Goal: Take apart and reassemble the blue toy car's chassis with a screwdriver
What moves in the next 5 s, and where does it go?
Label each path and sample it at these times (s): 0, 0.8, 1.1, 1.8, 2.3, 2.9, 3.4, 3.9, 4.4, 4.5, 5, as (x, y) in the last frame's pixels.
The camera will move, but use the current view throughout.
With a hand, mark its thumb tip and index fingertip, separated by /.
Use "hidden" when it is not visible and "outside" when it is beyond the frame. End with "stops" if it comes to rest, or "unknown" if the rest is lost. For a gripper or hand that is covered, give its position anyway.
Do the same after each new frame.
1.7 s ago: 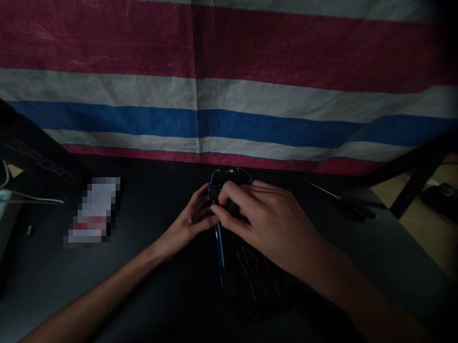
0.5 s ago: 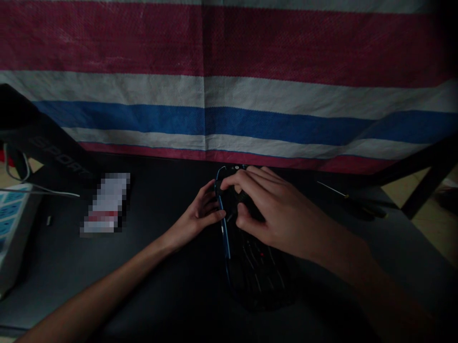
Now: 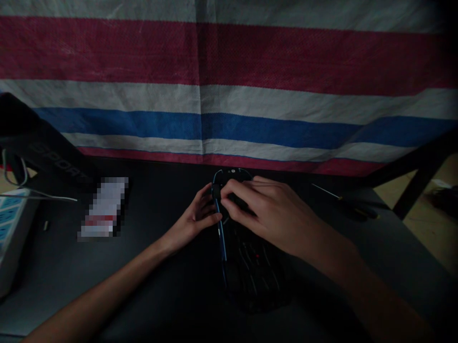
black-handled screwdriver: (238, 204) (240, 208) (242, 211) (241, 208) (244, 219) (240, 204) (239, 205) (243, 220) (242, 208) stops
right hand: (229, 205)/(224, 204) (227, 210)/(224, 209) (233, 215)/(224, 209) (232, 209)/(227, 208) (240, 227)/(231, 224) (234, 211)/(230, 210) (229, 210)/(226, 210) (235, 220)/(226, 223) (230, 209)/(231, 210) stops

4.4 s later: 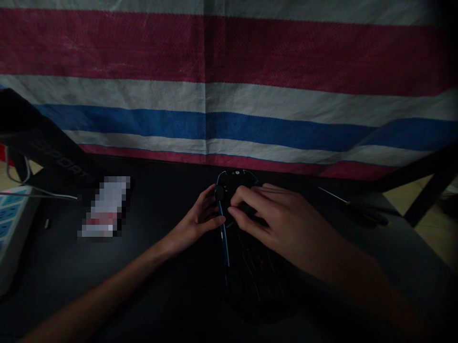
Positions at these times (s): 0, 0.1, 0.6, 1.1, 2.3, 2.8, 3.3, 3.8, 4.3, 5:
black-handled screwdriver: (248, 212) (246, 211) (248, 211) (246, 214) (245, 219) (240, 208) (243, 210) (240, 200) (242, 221) (246, 219)
right hand: (235, 212)/(235, 214) (238, 213)/(233, 215) (238, 213)/(233, 214) (238, 217)/(231, 215) (237, 218)/(229, 216) (224, 253)/(209, 244) (219, 247)/(215, 246) (232, 217)/(229, 225) (235, 219)/(229, 222) (238, 219)/(234, 223)

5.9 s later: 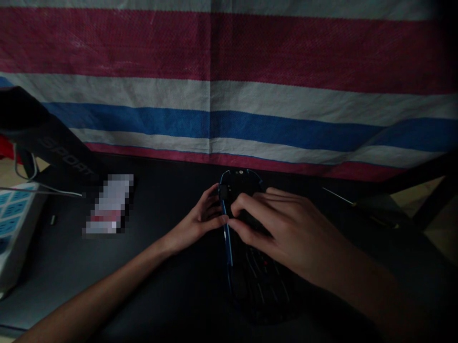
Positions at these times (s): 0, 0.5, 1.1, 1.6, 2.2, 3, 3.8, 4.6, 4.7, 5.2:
black-handled screwdriver: (250, 221) (250, 223) (250, 219) (252, 214) (253, 214) (254, 214) (250, 211) (248, 206) (249, 206) (241, 204)
right hand: (237, 221)/(238, 223) (238, 220)/(234, 220) (237, 220)/(234, 222) (241, 215)/(238, 217) (245, 218)/(235, 211) (241, 215)/(238, 217) (246, 218)/(237, 217) (252, 214)/(244, 218) (253, 216)/(242, 218) (250, 212)/(228, 212)

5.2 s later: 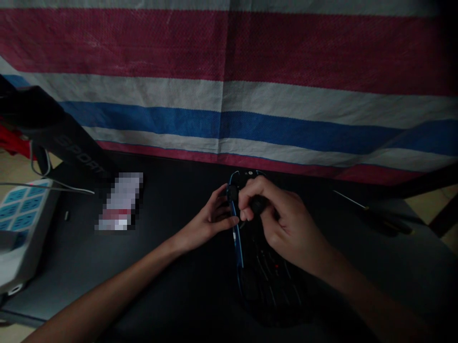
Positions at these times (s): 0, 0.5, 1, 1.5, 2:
black-handled screwdriver: (255, 206) (244, 196) (259, 213) (267, 206) (258, 199)
right hand: (263, 213)/(244, 214) (236, 202)/(233, 191) (266, 219)/(234, 217) (263, 218)/(250, 205) (249, 208)/(244, 192)

